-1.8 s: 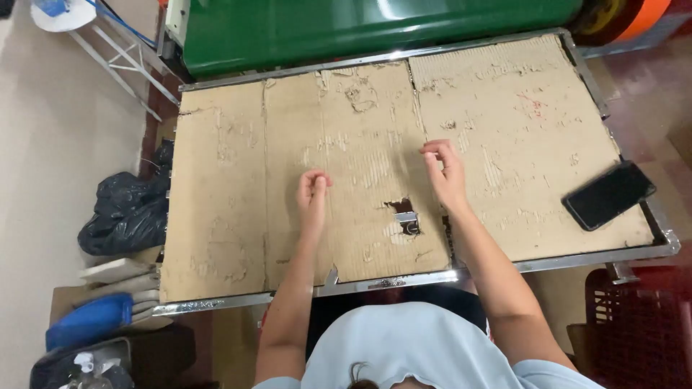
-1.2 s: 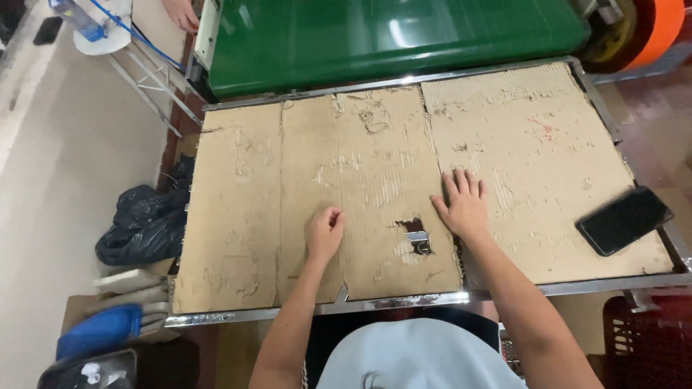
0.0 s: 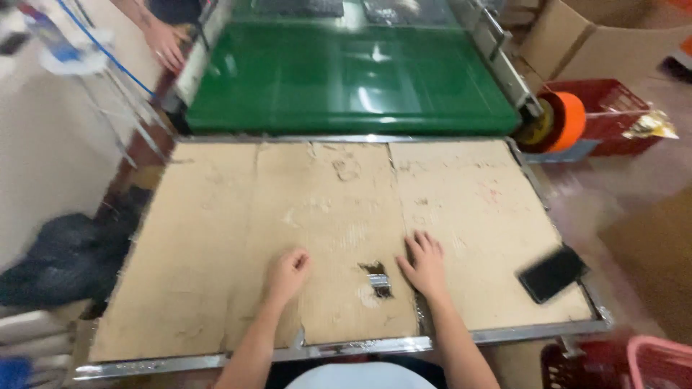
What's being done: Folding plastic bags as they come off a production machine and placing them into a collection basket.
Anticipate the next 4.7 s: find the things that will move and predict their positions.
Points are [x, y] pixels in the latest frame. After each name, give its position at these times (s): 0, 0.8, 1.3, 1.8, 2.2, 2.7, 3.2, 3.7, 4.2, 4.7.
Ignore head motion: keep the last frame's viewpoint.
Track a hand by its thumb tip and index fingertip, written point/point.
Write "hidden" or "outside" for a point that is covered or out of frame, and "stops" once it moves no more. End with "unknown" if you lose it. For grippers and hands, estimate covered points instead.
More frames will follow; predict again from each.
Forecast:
dark gray plastic bag: [301, 8] [301, 8] [301, 8] [301, 8] [301, 8] [301, 8] [301, 8] [287, 90] [287, 111] [302, 122]
dark gray plastic bag: [407, 12] [407, 12] [407, 12] [407, 12] [407, 12] [407, 12] [407, 12] [433, 98] [447, 119] [450, 127]
left hand: [307, 258]/[307, 261] [311, 264]/[311, 266] [310, 263]/[310, 269] [309, 260]/[307, 266] [305, 237]/[308, 242] [285, 186]/[294, 192] [281, 162]/[297, 167] [306, 157]/[299, 163] [296, 164]/[297, 151] [301, 199]/[301, 194]
right hand: [398, 258]/[405, 238] [399, 260]/[406, 242] [399, 258]/[407, 239] [400, 254]/[409, 236] [420, 220]/[423, 214] [440, 188]/[431, 192] [437, 161]/[425, 173] [418, 154]/[434, 153] [410, 174]/[425, 143] [419, 181]/[418, 177]

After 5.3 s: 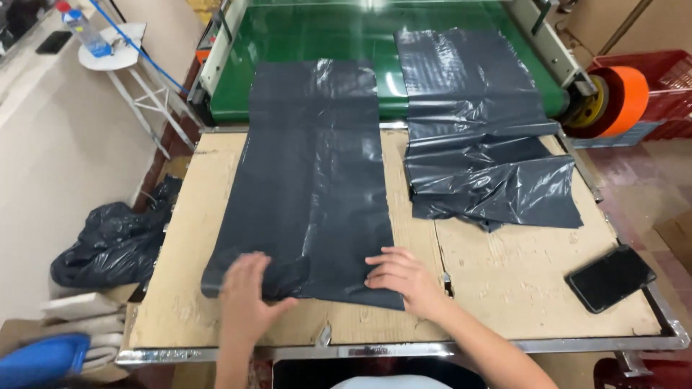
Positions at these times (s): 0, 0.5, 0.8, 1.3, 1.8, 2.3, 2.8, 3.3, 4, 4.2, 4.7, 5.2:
dark gray plastic bag: [307, 182] [306, 229] [283, 275] [311, 247] [315, 253] [311, 221] [325, 255] [334, 265] [338, 263] [335, 264] [326, 270] [295, 275]
left hand: [299, 299]/[267, 258] [188, 347]/[198, 330] [182, 285]/[183, 278] [243, 245]/[240, 243] [252, 256]/[249, 253] [235, 191]/[223, 175] [247, 296]/[252, 286] [340, 248]/[330, 222] [294, 340]/[284, 338] [280, 342]/[272, 339] [258, 286]/[267, 259] [283, 228]/[263, 219]
right hand: [379, 280]/[368, 287] [432, 351]/[411, 342] [435, 243]/[438, 247] [379, 205]/[380, 201] [365, 185]/[373, 152] [351, 148]/[359, 145] [416, 268]/[405, 265] [312, 247]/[324, 215] [303, 345]/[306, 303] [304, 343]/[305, 301] [367, 301]/[352, 302] [559, 182]/[569, 182]

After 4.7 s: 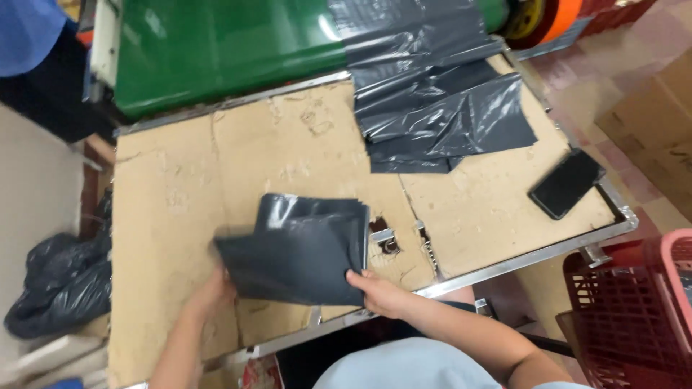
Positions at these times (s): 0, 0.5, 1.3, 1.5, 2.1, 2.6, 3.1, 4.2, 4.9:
dark gray plastic bag: [299, 252] [274, 262] [254, 263] stops
dark gray plastic bag: [432, 81] [433, 65] [463, 87] [460, 104] [500, 183] [429, 173] [414, 170] [416, 190] [425, 205]
left hand: [234, 287]/[235, 257] [240, 223]/[216, 219] [381, 160]/[367, 162] [380, 168]/[373, 171] [391, 247]/[400, 254] [328, 155]/[318, 145] [329, 151]/[304, 141] [359, 188]/[346, 180] [402, 197]/[397, 173]
right hand: [347, 272]/[333, 276] [509, 103]/[518, 100] [533, 114]/[540, 97] [535, 140]/[551, 117] [580, 227]/[576, 232] [506, 110]/[502, 110] [431, 119]/[430, 117] [465, 170]/[471, 160] [385, 187]/[392, 156]

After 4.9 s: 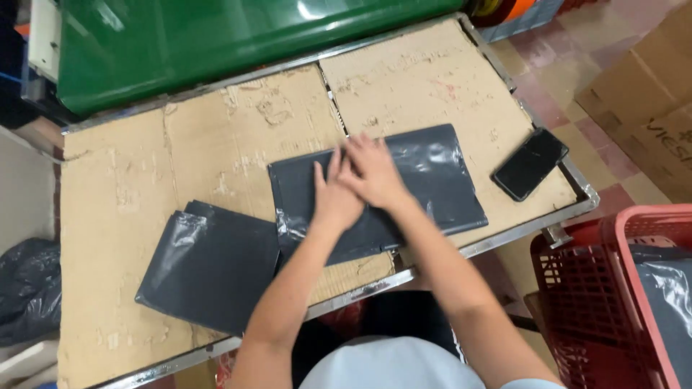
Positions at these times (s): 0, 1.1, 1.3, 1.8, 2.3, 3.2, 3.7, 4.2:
dark gray plastic bag: [211, 268] [211, 268] [211, 268] [211, 268] [211, 268] [211, 268] [220, 280] [213, 268]
dark gray plastic bag: [378, 194] [437, 185] [446, 185] [462, 207] [241, 235] [213, 240] [231, 264] [215, 260]
left hand: [362, 186]/[357, 162] [371, 147]/[380, 170] [392, 164]/[380, 170] [422, 190]/[408, 192] [152, 244]/[125, 253] [139, 263]/[137, 256] [154, 261]/[133, 249] [186, 248]/[150, 228]
right hand: [343, 177]/[349, 144] [472, 217]/[455, 219] [485, 214]/[464, 219] [476, 231]/[478, 217] [328, 230]/[326, 219] [258, 248]/[255, 242] [272, 261]/[266, 260] [219, 359]/[191, 343]

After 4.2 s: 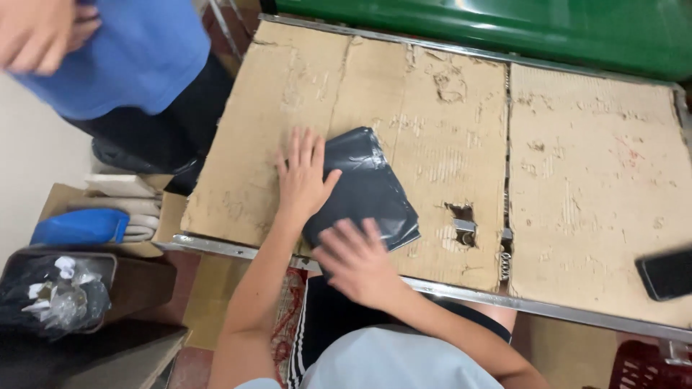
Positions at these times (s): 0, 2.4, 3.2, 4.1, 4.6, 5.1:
dark gray plastic bag: [357, 200] outside hidden hidden hidden hidden
dark gray plastic bag: [362, 194] outside hidden hidden outside hidden
dark gray plastic bag: hidden hidden outside outside [423, 106] [423, 206]
dark gray plastic bag: hidden hidden outside [607, 5] [585, 137] [567, 166]
left hand: [338, 171]/[320, 138] [386, 187]/[385, 181] [392, 101]/[388, 100] [379, 34]/[380, 48] [318, 190]/[312, 182] unknown
right hand: [327, 278]/[315, 251] outside [553, 121]/[543, 122] [589, 78]/[575, 86] [594, 266]/[574, 267] [440, 302]/[426, 289]

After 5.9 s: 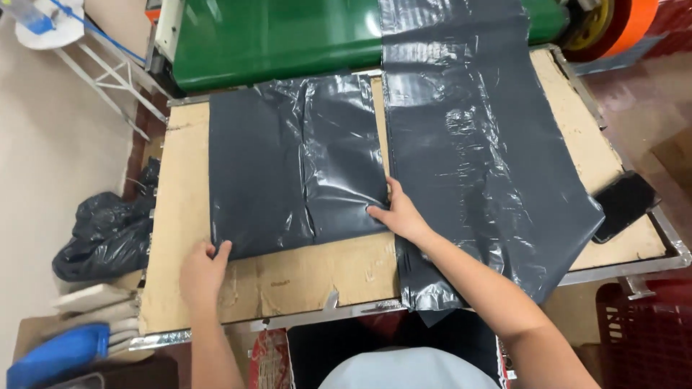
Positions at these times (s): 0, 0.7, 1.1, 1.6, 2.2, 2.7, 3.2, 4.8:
dark gray plastic bag: [297, 168] [295, 191] [287, 199] [299, 204] [286, 241] [288, 254] [298, 250] [274, 257]
dark gray plastic bag: [476, 151] [476, 151] [476, 151] [476, 151] [476, 151] [476, 151] [476, 151] [478, 170]
left hand: [230, 244]/[217, 257] [218, 286]/[209, 275] [307, 209]/[301, 187] [296, 194]/[291, 182] [186, 204]/[216, 205] [312, 216]/[300, 194] [269, 308]/[244, 265] [402, 280]/[424, 251]
right hand: [368, 211]/[386, 179] [395, 225]/[389, 202] [311, 261]/[305, 223] [330, 133]/[341, 94] [365, 245]/[358, 237] [274, 211]/[271, 198] [334, 206]/[345, 173] [560, 170]/[590, 166]

